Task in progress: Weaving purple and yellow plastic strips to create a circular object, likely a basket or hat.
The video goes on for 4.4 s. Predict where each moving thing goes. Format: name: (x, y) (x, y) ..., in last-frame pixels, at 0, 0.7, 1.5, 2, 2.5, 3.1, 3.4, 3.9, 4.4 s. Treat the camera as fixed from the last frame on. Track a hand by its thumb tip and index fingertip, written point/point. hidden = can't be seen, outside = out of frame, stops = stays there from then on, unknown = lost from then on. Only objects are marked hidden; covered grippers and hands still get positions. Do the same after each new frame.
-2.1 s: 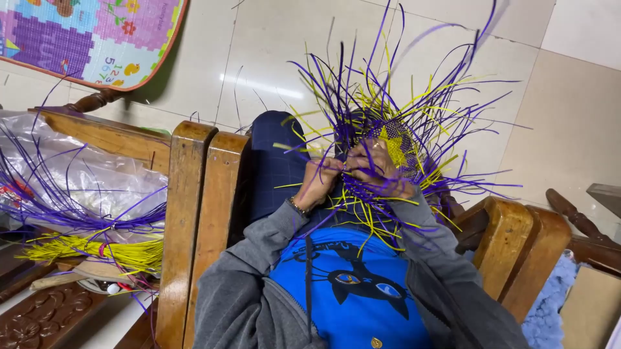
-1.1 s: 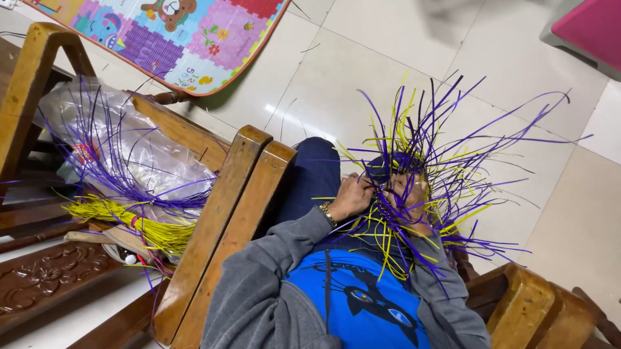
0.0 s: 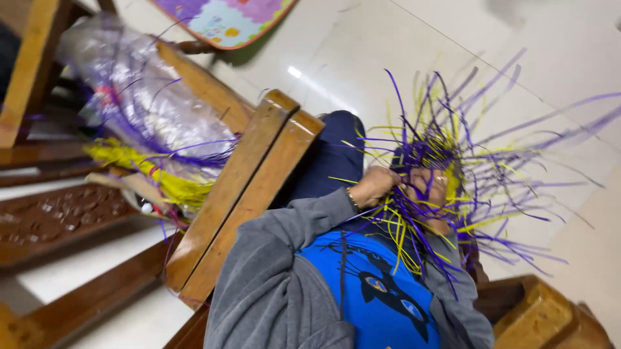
right hand: (383, 168)/(384, 177) (399, 182)/(400, 186) (409, 178)/(406, 175) (402, 175)/(406, 175) (401, 179)/(408, 176) (403, 176)/(410, 167) (398, 172)/(404, 170) (403, 166)/(406, 167) (400, 170)/(408, 169)

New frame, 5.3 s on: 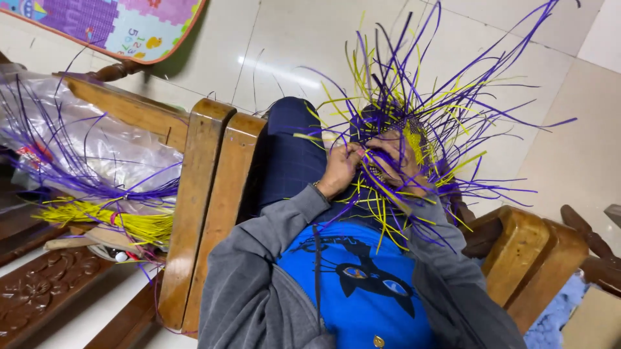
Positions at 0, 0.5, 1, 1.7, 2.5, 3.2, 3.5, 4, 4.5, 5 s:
right hand: (372, 155)/(370, 144) (364, 159)/(371, 146) (363, 171)/(366, 169) (367, 151)/(365, 149) (368, 150)/(369, 149) (367, 149)/(364, 148) (367, 155)/(371, 154) (369, 147)/(369, 146) (374, 155)/(380, 155) (385, 151)/(387, 154)

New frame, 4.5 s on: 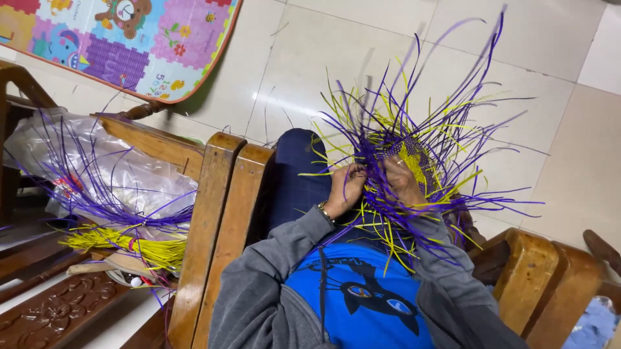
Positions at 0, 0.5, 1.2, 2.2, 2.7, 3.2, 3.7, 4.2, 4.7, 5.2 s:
left hand: (364, 171)/(368, 170) (370, 182)/(371, 184) (364, 176)/(368, 176) (370, 181)/(368, 186) (372, 174)/(372, 177) (369, 174)/(371, 178) (367, 172)/(369, 175) (371, 169)/(369, 176) (383, 162)/(379, 163) (374, 167)/(370, 166)
right hand: (375, 178)/(381, 178) (385, 173)/(387, 176) (375, 173)/(379, 180) (378, 170)/(378, 172) (386, 170)/(385, 174) (387, 187)/(384, 189) (382, 170)/(381, 167) (377, 178)/(379, 178) (385, 223)/(378, 246) (378, 166)/(373, 160)

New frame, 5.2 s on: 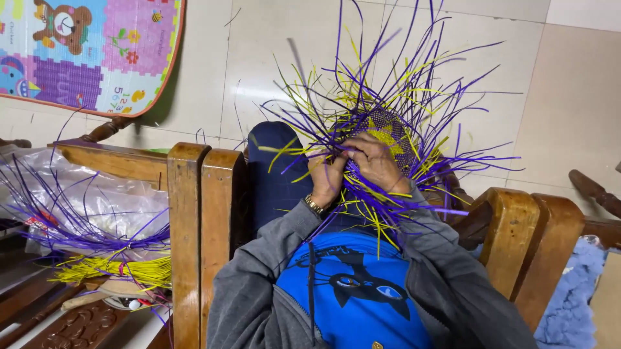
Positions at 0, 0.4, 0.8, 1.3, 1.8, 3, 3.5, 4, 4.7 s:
left hand: (346, 151)/(342, 150) (337, 154)/(342, 154) (339, 158)/(338, 161) (333, 163)/(337, 165) (341, 160)/(339, 163) (340, 164)/(345, 165) (344, 161)/(343, 164) (343, 159)/(348, 159) (346, 159)/(342, 158)
right hand: (348, 151)/(341, 145) (335, 162)/(338, 165) (341, 164)/(340, 158) (344, 158)/(339, 156) (333, 163)/(336, 160) (341, 165)/(339, 160) (342, 160)/(340, 160) (364, 177)/(348, 166) (347, 156)/(345, 148)

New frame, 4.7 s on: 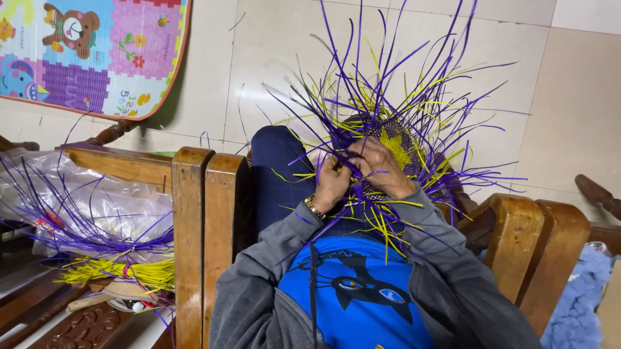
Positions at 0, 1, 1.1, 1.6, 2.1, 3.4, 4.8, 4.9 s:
left hand: (349, 162)/(346, 162) (346, 161)/(351, 162) (343, 164)/(347, 165) (352, 156)/(355, 159) (353, 155)/(352, 154) (355, 157)/(351, 155) (344, 147)/(340, 148) (337, 156)/(337, 160)
right hand: (350, 159)/(348, 152) (356, 161)/(352, 165) (349, 161)/(351, 162) (354, 155)/(351, 153) (341, 160)/(341, 163) (415, 230)/(401, 259) (330, 203)/(320, 196) (340, 178)/(330, 171)

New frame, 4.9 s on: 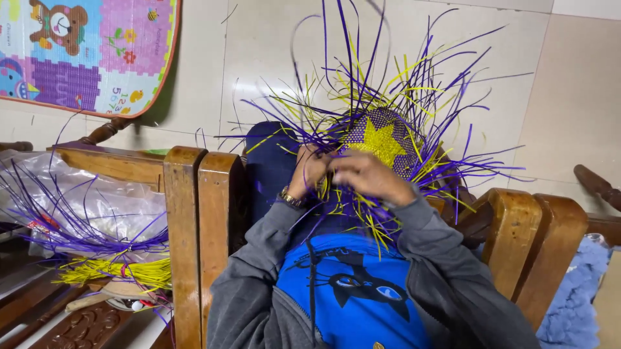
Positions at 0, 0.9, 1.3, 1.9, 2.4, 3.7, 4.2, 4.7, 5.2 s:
left hand: (334, 153)/(334, 157) (342, 166)/(341, 166) (341, 165)/(347, 165) (344, 165)/(344, 163) (343, 168)/(346, 168) (354, 165)/(355, 166) (342, 166)/(343, 160) (350, 164)/(347, 162) (346, 168)/(346, 162)
right hand: (337, 175)/(326, 168) (346, 162)/(349, 156) (350, 152)/(348, 152) (345, 160)/(350, 162) (349, 165)/(354, 165) (353, 175)/(352, 170) (351, 170)/(350, 166) (347, 164)/(353, 166) (352, 169)/(353, 168)

